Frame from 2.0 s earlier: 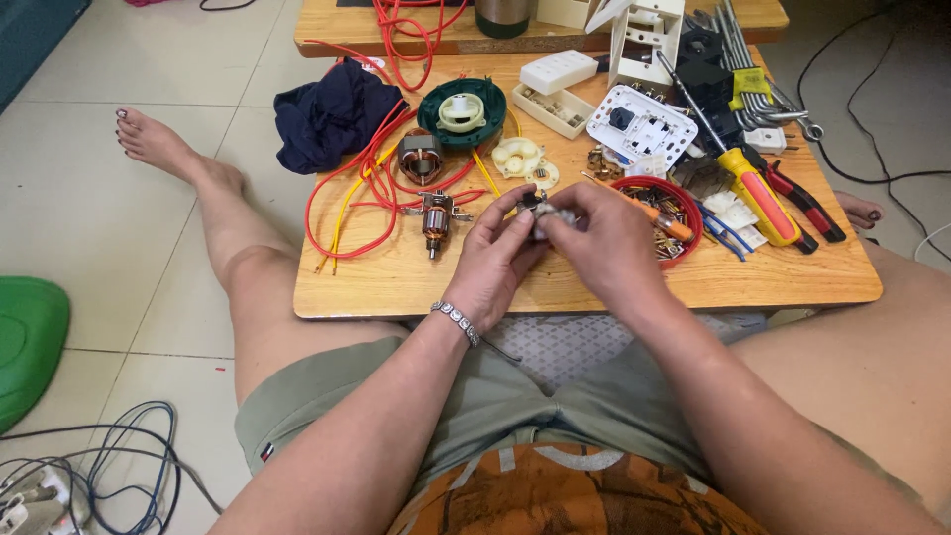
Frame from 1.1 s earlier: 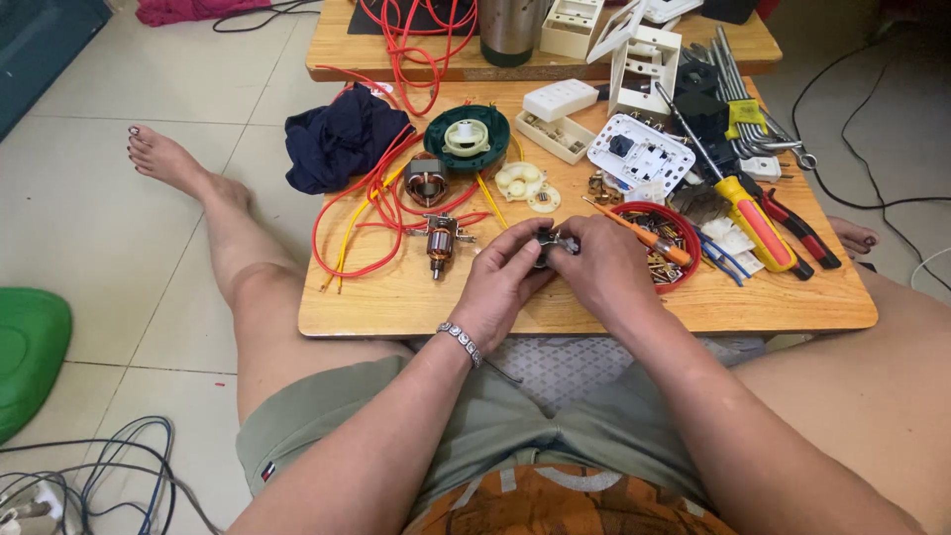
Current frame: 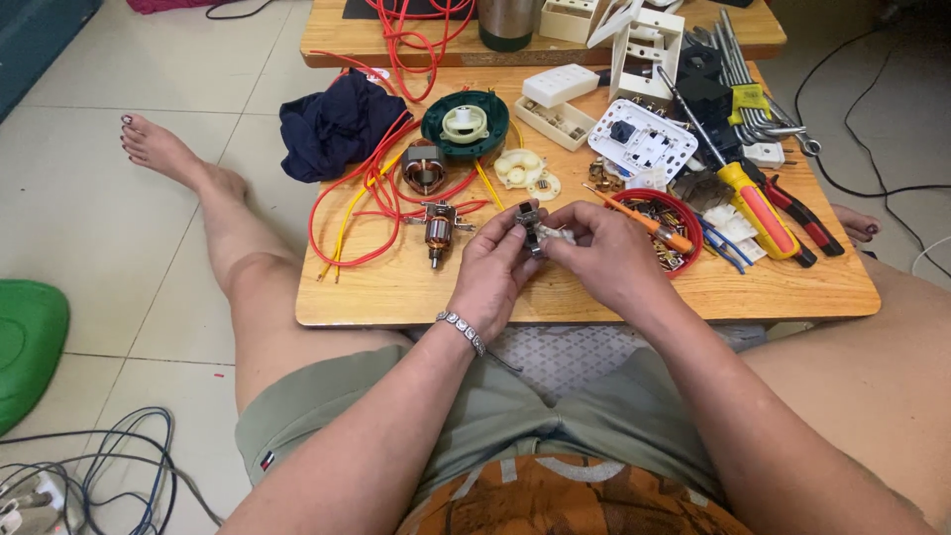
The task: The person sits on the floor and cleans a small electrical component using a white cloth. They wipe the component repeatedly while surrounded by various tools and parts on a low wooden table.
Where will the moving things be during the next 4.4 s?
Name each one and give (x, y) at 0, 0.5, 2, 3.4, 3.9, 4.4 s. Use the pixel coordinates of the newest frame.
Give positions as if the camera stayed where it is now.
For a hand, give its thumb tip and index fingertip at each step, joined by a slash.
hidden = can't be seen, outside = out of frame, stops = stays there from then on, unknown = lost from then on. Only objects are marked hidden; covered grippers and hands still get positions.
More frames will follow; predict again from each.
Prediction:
small metal motor bracket: (530, 226) (539, 237) (551, 236) (536, 228) (551, 223) (556, 224)
small white cloth: (557, 236) (548, 256) (583, 221) (569, 258) (569, 236) (585, 222)
left hand: (520, 228)/(528, 202) (528, 232)/(536, 208) (537, 236)/(541, 220) (528, 230)/(525, 197) (559, 248)/(540, 221) (569, 252)/(541, 217)
right hand: (547, 248)/(550, 233) (551, 252)/(554, 253) (574, 231)/(576, 217) (572, 257)/(572, 252) (576, 223)/(577, 219) (565, 232)/(575, 215)

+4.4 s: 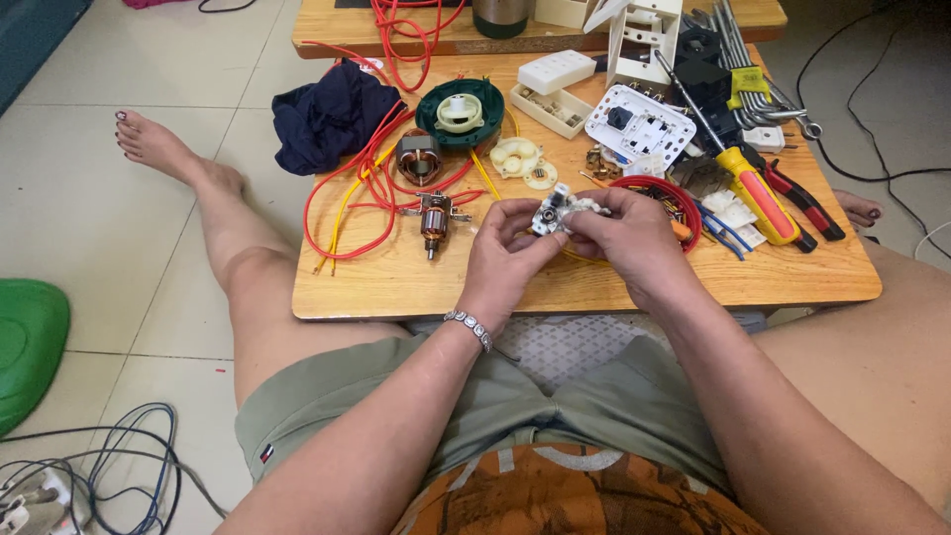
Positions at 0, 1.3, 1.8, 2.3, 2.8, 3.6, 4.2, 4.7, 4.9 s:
small metal motor bracket: (553, 211) (555, 206) (562, 222) (542, 212) (545, 218) (544, 218) (544, 207) stops
small white cloth: (582, 208) (582, 203) (592, 205) (574, 236) (568, 231) (559, 221) (572, 207) (551, 240) (552, 241)
left hand: (566, 239)/(538, 203) (551, 223)/(541, 218) (587, 257)/(559, 201) (572, 238)/(533, 191) (572, 243)/(541, 195) (573, 242)/(546, 195) (558, 221)/(539, 199) (548, 215)/(534, 186) (542, 209)/(533, 188)
right hand: (562, 218)/(572, 202) (567, 210)/(575, 203) (577, 214)/(573, 218) (562, 224)/(558, 229) (556, 221)/(556, 221) (546, 221)/(552, 215) (555, 214)/(564, 201) (538, 222)/(545, 220) (540, 222)/(547, 223)

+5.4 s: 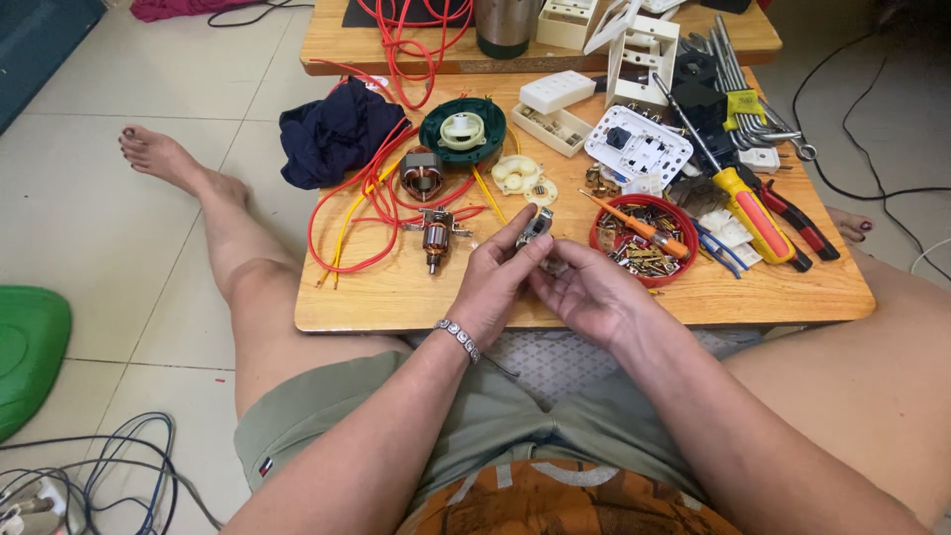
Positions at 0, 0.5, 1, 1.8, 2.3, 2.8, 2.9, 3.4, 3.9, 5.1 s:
small white cloth: (553, 265) (555, 269) (548, 267) (561, 273) (559, 274) (555, 254) (555, 251) (553, 247) (560, 249) (573, 229)
left hand: (550, 244)/(534, 207) (548, 241)/(543, 213) (543, 237)/(537, 210) (559, 258)/(546, 214) (549, 247)/(550, 216) (539, 231)/(542, 211) (543, 233)/(543, 210) (542, 234)/(539, 211) (552, 242)/(545, 212) (566, 260)/(534, 212)
right hand: (544, 243)/(547, 247) (547, 253)/(550, 254) (542, 262)/(546, 256) (548, 257)/(549, 253) (546, 250)/(548, 253) (542, 243)/(553, 235) (545, 240)/(558, 233) (546, 237)/(558, 233) (548, 235)/(562, 238) (567, 243)/(566, 232)

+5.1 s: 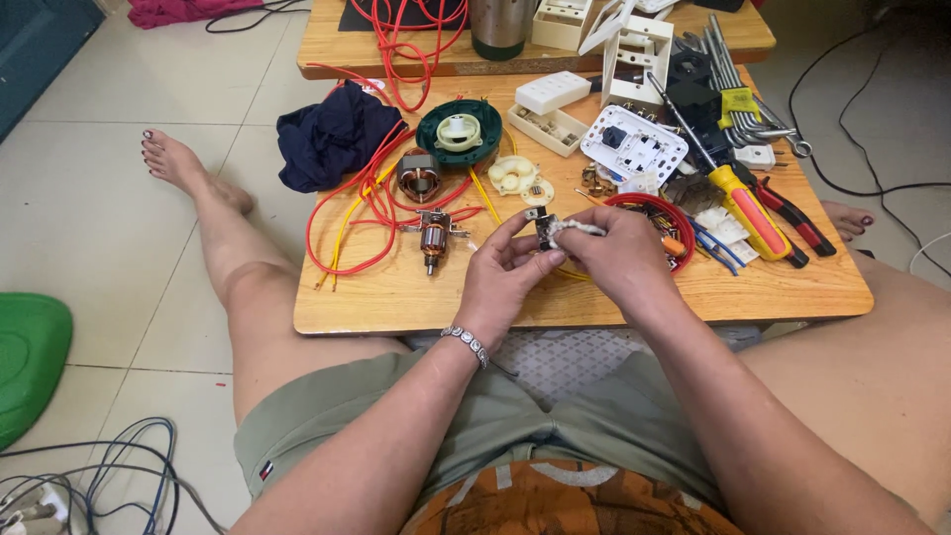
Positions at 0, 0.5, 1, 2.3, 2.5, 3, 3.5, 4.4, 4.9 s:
small metal motor bracket: (544, 230) (549, 234) (549, 234) (550, 229) (549, 222) (541, 221) (539, 227) (527, 214) (529, 231)
small white cloth: (572, 227) (574, 228) (572, 228) (573, 228) (580, 224) (565, 213) (565, 246) (569, 220) (547, 220)
left hand: (565, 258)/(533, 210) (570, 269)/(541, 215) (568, 268)/(540, 216) (564, 261)/(536, 215) (546, 248)/(534, 211) (547, 247)/(540, 217) (540, 243)/(538, 217) (525, 230)/(525, 211) (522, 227)/(538, 227)
right hand: (565, 241)/(564, 230) (565, 237)/(569, 227) (563, 235)/(568, 225) (569, 230)/(571, 223) (570, 226)/(575, 216) (553, 217)/(563, 204) (551, 227)/(558, 225) (559, 225)/(563, 205) (536, 226)/(532, 206)

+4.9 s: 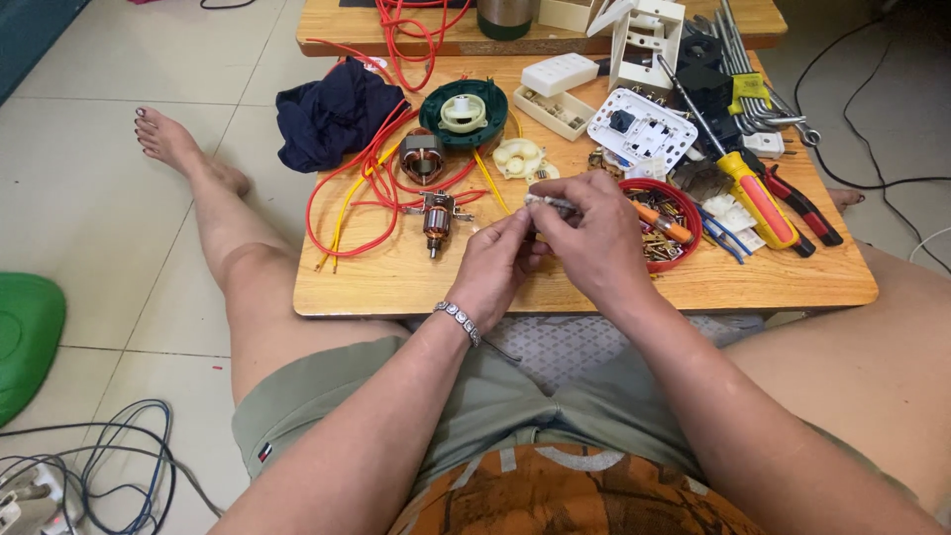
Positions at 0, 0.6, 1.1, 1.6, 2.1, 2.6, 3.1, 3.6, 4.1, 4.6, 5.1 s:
small white cloth: (553, 204) (564, 201) (565, 212) (564, 212) (572, 201) (561, 206) (559, 211) (558, 213) (559, 220) (559, 217) (578, 214)
left hand: (526, 212)/(542, 212) (542, 227)/(551, 213) (555, 244)/(559, 222) (548, 239)/(555, 224) (552, 240)/(558, 225) (556, 244)/(564, 232) (559, 247)/(566, 239) (560, 247)/(569, 238) (554, 241)/(560, 229) (554, 232)/(560, 229) (552, 229)/(563, 238)
right hand: (541, 210)/(537, 190) (556, 203)/(555, 191) (544, 219)/(542, 208) (562, 233)/(547, 200) (566, 216)/(564, 198) (553, 212)/(549, 198) (551, 219)/(545, 205) (551, 222)/(545, 209) (549, 229)/(544, 214) (564, 225)/(553, 210) (568, 223)/(563, 208)

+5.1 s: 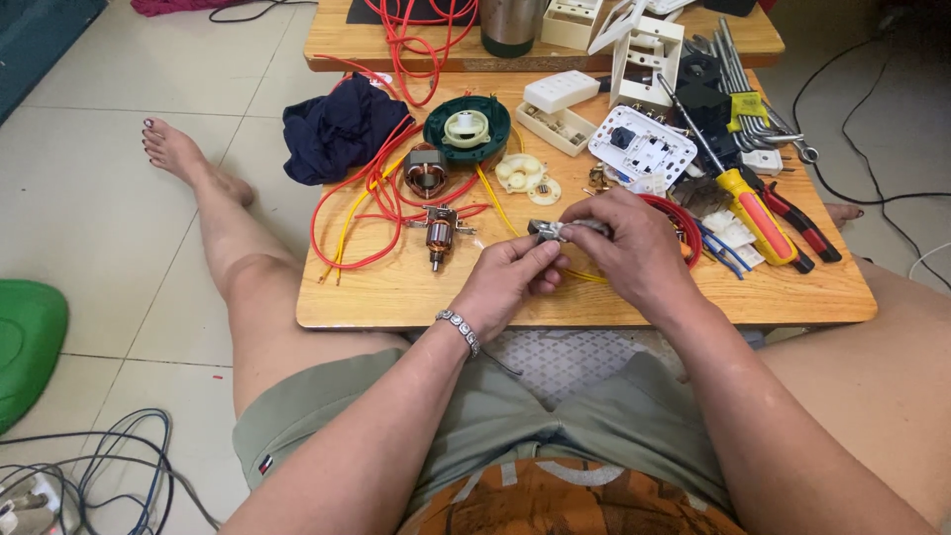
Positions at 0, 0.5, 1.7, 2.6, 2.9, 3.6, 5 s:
small metal motor bracket: (544, 230) (543, 224) (564, 238) (559, 235) (556, 234) stops
small white cloth: (580, 227) (585, 222) (583, 222) (599, 212) (584, 220) (588, 226) (569, 217)
left hand: (554, 242)/(564, 250) (558, 246)/(562, 237) (561, 256)/(575, 254) (566, 263)/(570, 243) (567, 260)/(566, 242) (547, 244)/(555, 244) (562, 253)/(549, 214)
right hand: (569, 236)/(565, 222) (574, 230)/(572, 217) (569, 228)/(565, 217) (587, 219)/(588, 207) (563, 227)/(560, 213) (570, 232)/(567, 220) (569, 230)/(566, 218)

